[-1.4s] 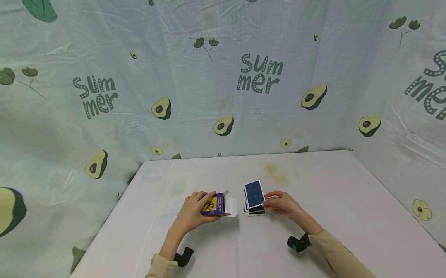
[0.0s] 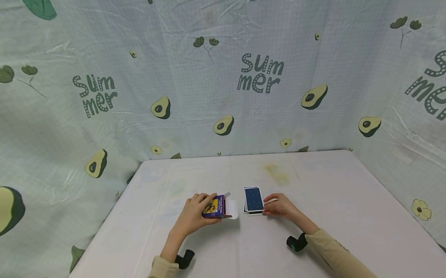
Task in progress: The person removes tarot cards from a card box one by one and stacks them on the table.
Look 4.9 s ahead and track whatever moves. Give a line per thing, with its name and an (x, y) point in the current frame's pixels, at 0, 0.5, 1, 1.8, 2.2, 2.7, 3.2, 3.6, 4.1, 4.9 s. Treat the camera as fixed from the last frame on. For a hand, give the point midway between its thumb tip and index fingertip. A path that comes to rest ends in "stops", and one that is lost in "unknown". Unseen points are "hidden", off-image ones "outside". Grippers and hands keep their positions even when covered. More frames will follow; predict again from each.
purple tarot card box: (215, 206) (215, 206) (215, 206) (216, 207) (218, 209) (221, 208) (222, 210) (223, 212) (226, 212) (230, 215)
left hand: (216, 207) (216, 208) (216, 208) (217, 208) (220, 209) (222, 210) (224, 211) (225, 213) (228, 213) (232, 216)
right hand: (261, 205) (262, 202) (264, 199) (262, 199) (254, 203) (246, 206) (244, 206) (245, 203) (240, 208) (237, 214)

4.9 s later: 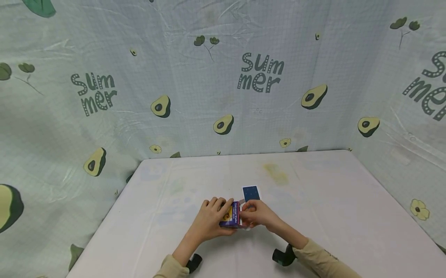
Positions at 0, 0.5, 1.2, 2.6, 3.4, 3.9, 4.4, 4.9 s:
purple tarot card box: (229, 214) (230, 214) (228, 215) (225, 213) (223, 211) (220, 212) (218, 212) (215, 212)
blue-backed tarot card: hidden hidden (242, 217) (246, 214) (249, 212) (250, 211) (252, 208) (253, 204)
left hand: (232, 215) (232, 215) (231, 216) (228, 213) (225, 211) (222, 212) (220, 211) (217, 212)
right hand: (237, 213) (237, 213) (239, 212) (251, 204) (258, 203) (262, 202) (264, 199) (266, 198)

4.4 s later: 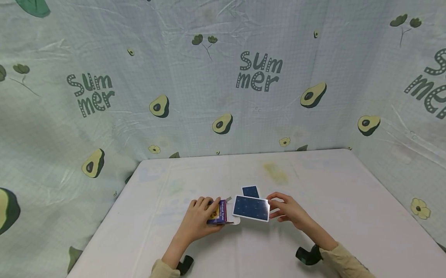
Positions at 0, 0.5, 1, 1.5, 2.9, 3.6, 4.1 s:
blue-backed tarot card: (251, 208) (252, 204) (250, 199) (249, 195) stops

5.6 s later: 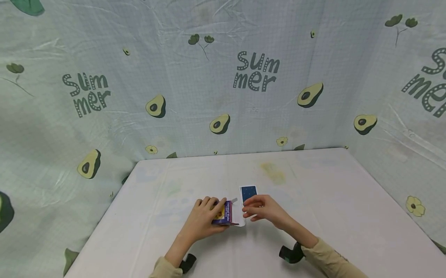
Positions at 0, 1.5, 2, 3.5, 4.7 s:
right hand: (241, 207) (235, 213) (236, 213) (244, 210) (253, 210)

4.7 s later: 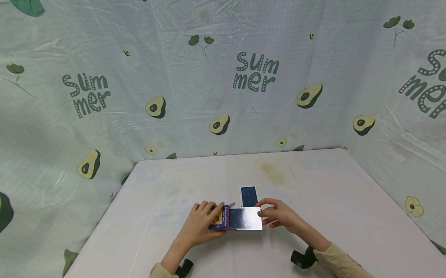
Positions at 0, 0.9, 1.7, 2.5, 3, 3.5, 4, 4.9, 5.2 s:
purple tarot card box: (219, 218) (215, 217) (210, 218) (210, 218) (211, 218) (212, 218) (215, 217) (222, 212) (224, 211)
blue-backed tarot card: (245, 219) (248, 213) (249, 203) (251, 194) stops
left hand: (222, 218) (218, 216) (213, 218) (213, 218) (214, 219) (215, 218) (217, 218) (225, 212) (227, 212)
right hand: (253, 209) (260, 203) (262, 200) (258, 198) (257, 201) (260, 202) (259, 202) (241, 207) (240, 207)

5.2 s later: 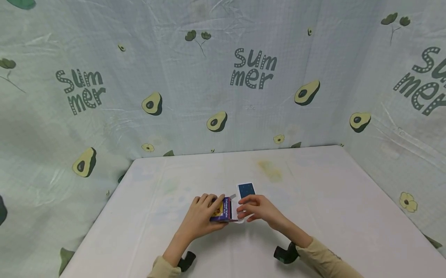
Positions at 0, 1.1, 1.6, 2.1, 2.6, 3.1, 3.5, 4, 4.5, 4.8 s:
purple tarot card box: (221, 209) (224, 212) (222, 214) (219, 214) (217, 214) (216, 214) (213, 214) (211, 214) (208, 214) (208, 213)
blue-backed tarot card: hidden hidden (236, 214) (237, 214) (238, 214) (239, 214) (240, 214) (242, 213) (246, 209) (247, 204)
left hand: (223, 210) (227, 213) (225, 214) (222, 214) (221, 215) (219, 215) (217, 214) (215, 214) (211, 214) (210, 213)
right hand: (237, 205) (232, 210) (233, 209) (236, 206) (240, 206) (243, 204) (248, 204) (253, 203) (257, 200) (260, 199)

